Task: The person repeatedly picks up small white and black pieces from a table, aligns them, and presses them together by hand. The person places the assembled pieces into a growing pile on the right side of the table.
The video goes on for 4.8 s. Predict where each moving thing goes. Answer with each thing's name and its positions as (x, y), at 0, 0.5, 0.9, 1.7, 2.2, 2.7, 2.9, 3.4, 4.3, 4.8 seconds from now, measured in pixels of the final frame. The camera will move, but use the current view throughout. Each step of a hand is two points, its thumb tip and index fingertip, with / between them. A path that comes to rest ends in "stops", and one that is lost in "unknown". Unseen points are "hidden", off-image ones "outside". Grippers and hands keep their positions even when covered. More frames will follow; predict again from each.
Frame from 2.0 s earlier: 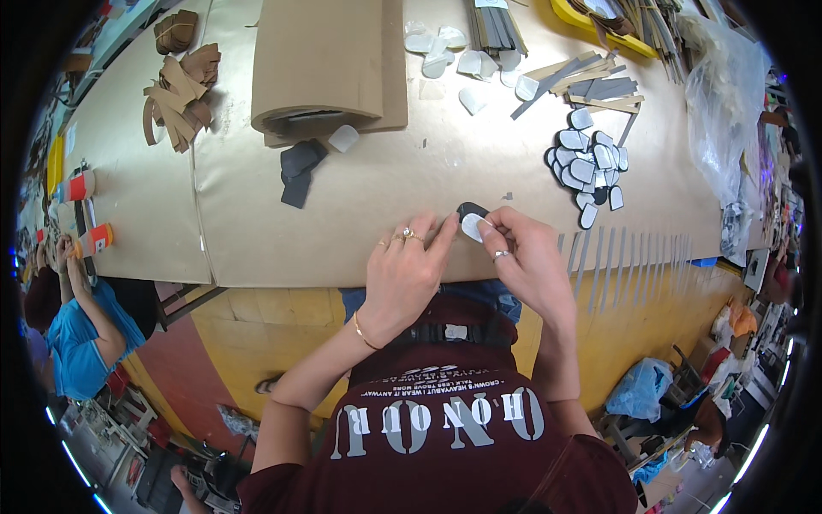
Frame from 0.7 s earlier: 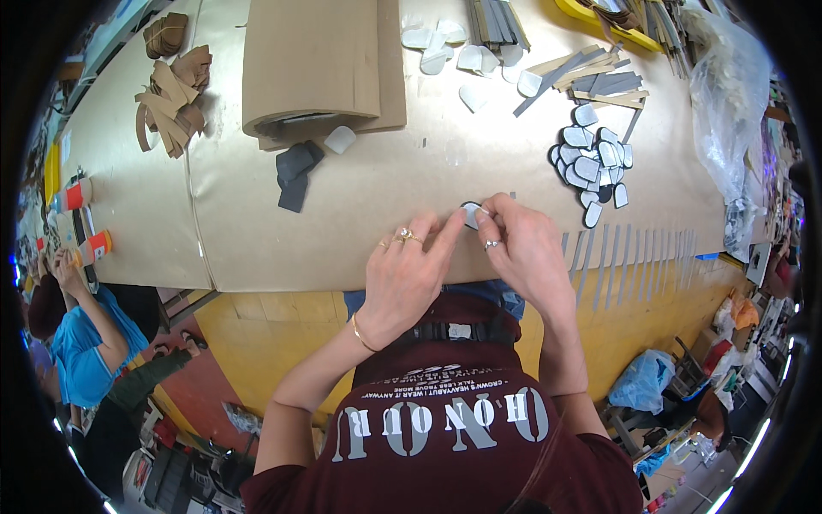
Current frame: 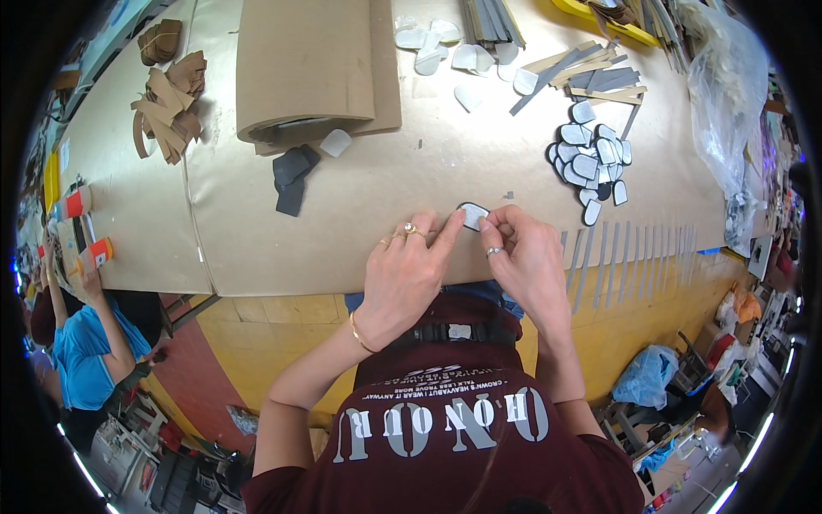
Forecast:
bunch of black pieces: (293, 175) (293, 175) (293, 175) (303, 169) (409, 227) (402, 241) (336, 212) (315, 196) stops
black rounded piece: hidden hidden hidden hidden hidden (445, 200) (488, 183) (452, 203) (464, 207) (465, 206)
white rounded piece: (335, 143) (335, 143) (335, 143) (335, 143) (335, 143) (335, 143) (335, 143) (335, 143) (419, 199) (463, 231)
left hand: (436, 251)/(460, 214) (436, 250)/(458, 213) (438, 248)/(459, 214) (302, 184)/(288, 162) (382, 235)/(387, 229) (434, 245)/(422, 208) (357, 210)/(331, 178) (439, 231)/(436, 219) (352, 181)/(355, 182) (444, 255)/(426, 217)
right hand: (486, 222)/(492, 228) (484, 228)/(496, 219) (465, 255)/(485, 215) (600, 167)/(626, 154) (413, 264)/(414, 218) (446, 212)/(434, 215) (490, 194)/(477, 204) (473, 230)/(466, 216) (463, 233)/(469, 200) (462, 243)/(466, 235)

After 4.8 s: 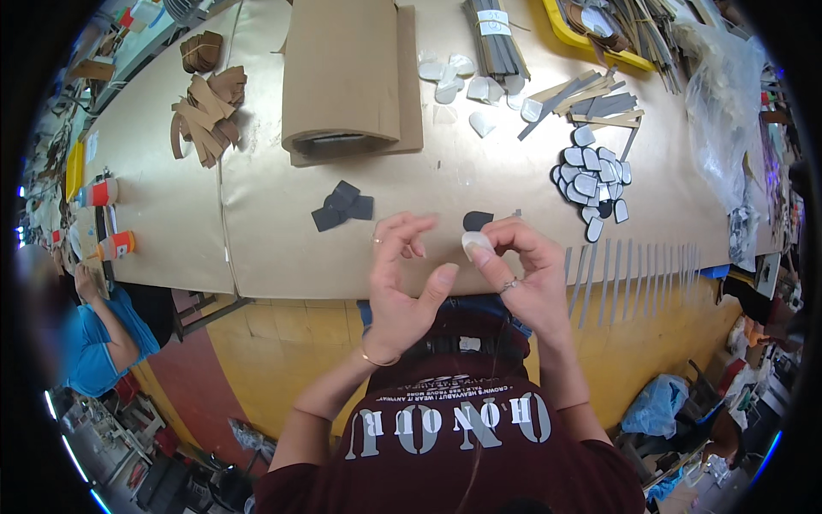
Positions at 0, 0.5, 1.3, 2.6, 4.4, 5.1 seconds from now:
white rounded piece: (475, 243) (485, 263) (486, 229) (482, 226) stops
left hand: (457, 261)/(443, 226) (472, 267)/(472, 259) (452, 247)/(457, 225) (459, 256)/(460, 232) (459, 257)/(465, 229) (458, 254)/(468, 224)
right hand: (474, 252)/(477, 245) (477, 274)/(479, 263) (496, 228)/(498, 233) (490, 228)/(493, 232) (495, 238)/(501, 235) (486, 239)/(499, 240)

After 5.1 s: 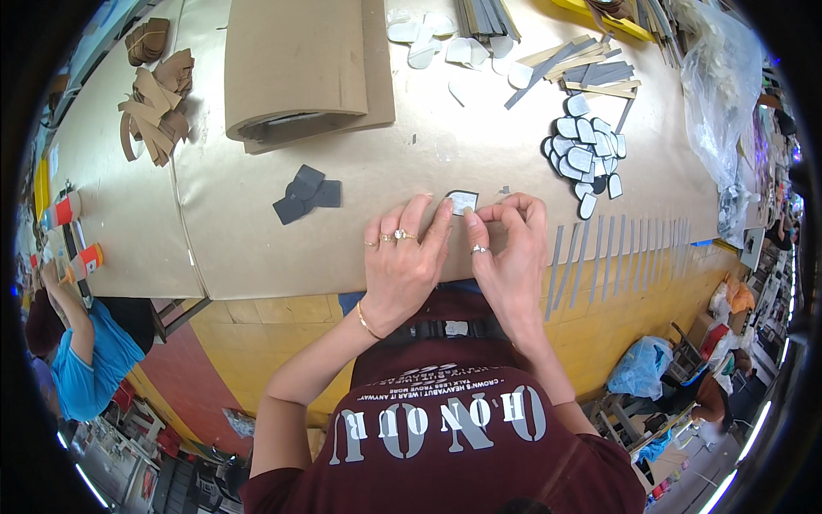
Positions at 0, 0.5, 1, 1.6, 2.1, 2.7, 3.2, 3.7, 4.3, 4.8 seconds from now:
left hand: (438, 234)/(449, 202) (441, 234)/(449, 203) (437, 235)/(445, 205) (459, 224)/(452, 200) (450, 216)/(447, 205) (433, 239)/(442, 206) (454, 229)/(449, 206) (453, 225)/(449, 206) (456, 227)/(453, 202) (444, 232)/(453, 198)
right hand: (469, 218)/(484, 217) (464, 216)/(476, 211) (457, 217)/(463, 208) (485, 231)/(473, 213) (487, 235)/(476, 215) (465, 214)/(476, 212) (474, 207)/(480, 209) (460, 206)/(471, 207) (475, 209)/(483, 206) (473, 206)/(482, 204)

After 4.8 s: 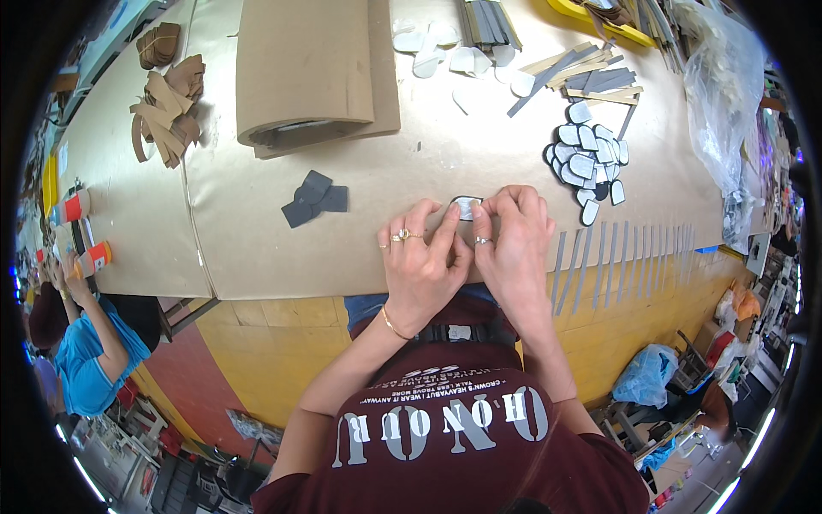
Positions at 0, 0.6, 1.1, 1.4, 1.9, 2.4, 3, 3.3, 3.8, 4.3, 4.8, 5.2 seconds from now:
black rounded piece: hidden hidden hidden hidden hidden hidden hidden hidden hidden (456, 246) (437, 203) (437, 203)
white rounded piece: (521, 84) (521, 84) (521, 84) (521, 84) (521, 84) (521, 84) (521, 84) (521, 84) (521, 84) (521, 84) (515, 93) (525, 211)
left hand: (448, 238)/(457, 204) (445, 237)/(455, 201) (447, 241)/(455, 200) (446, 242)/(458, 196) (444, 246)/(454, 204) (324, 195)/(314, 183) (311, 200)/(306, 183) (315, 209)/(308, 193) (414, 235)/(418, 219) (433, 239)/(434, 227) (412, 202)/(402, 176) (451, 224)/(446, 185)
right hand: (477, 212)/(486, 210) (472, 214)/(484, 212) (480, 213)/(490, 202) (452, 242)/(468, 202) (470, 218)/(485, 189) (570, 171)/(596, 159) (310, 219)/(308, 190) (322, 220)/(320, 207) (420, 221)/(414, 180) (448, 223)/(447, 173) (514, 89)/(524, 78) (528, 211)/(545, 213)

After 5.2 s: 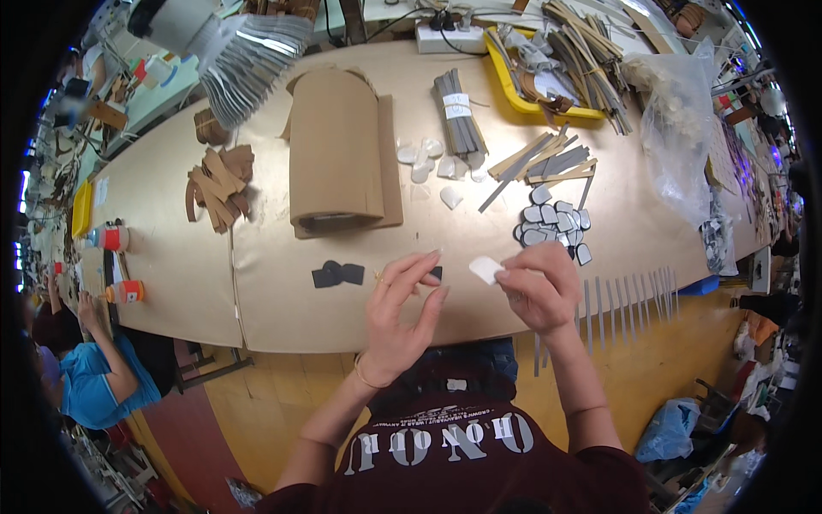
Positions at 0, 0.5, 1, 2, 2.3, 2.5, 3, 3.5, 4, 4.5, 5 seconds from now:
white rounded piece: (485, 269) (489, 314) (500, 194) stops
white rounded piece: hidden hidden hidden (433, 248) (455, 263) (448, 258) (443, 261) (448, 260) (490, 245) (427, 294) (444, 280)
left hand: (441, 289)/(435, 259) (466, 319)/(473, 304) (432, 295)/(435, 287) (421, 260)/(414, 230) (437, 282)/(444, 265) (438, 278)/(441, 264) (432, 270)/(435, 265) (441, 277)/(442, 263) (411, 241)/(403, 221) (419, 296)/(426, 275) (421, 299)/(417, 277)
right hand: (495, 273)/(504, 271) (481, 315)/(499, 308) (521, 182)/(524, 170) (447, 256)/(445, 241) (467, 260)/(474, 242) (456, 276)/(458, 257) (450, 280)/(448, 261) (456, 274)/(456, 261) (496, 256)/(492, 250) (454, 310)/(455, 281) (451, 279)/(456, 283)

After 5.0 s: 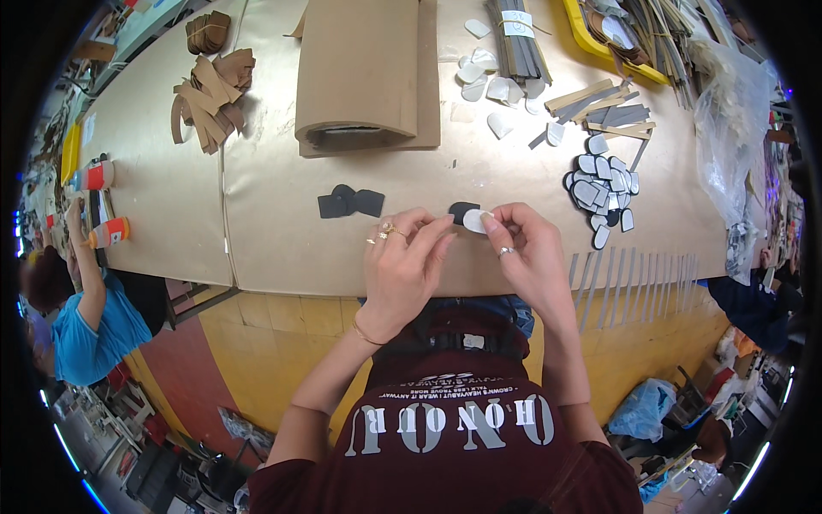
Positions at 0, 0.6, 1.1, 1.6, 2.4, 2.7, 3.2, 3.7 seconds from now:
black rounded piece: (462, 212) (462, 212) (464, 213) (465, 214) (465, 214) (465, 215) (502, 225) hidden
white rounded piece: (477, 221) (466, 215) (466, 216) (466, 217) (465, 216) (467, 215) (503, 223) hidden
left hand: (447, 240)/(447, 214) (446, 245)/(450, 219) (448, 246)/(450, 215) (450, 246)/(453, 215) (439, 247)/(450, 216) (441, 244)/(454, 213) (369, 212)/(358, 178) (364, 208)/(364, 201)
right hand: (486, 221)/(488, 226) (478, 213)/(485, 216) (475, 213)/(486, 217) (483, 222)/(492, 218) (455, 247)/(469, 212) (479, 236)/(508, 200) (499, 234)/(512, 223) (537, 196)/(550, 173)

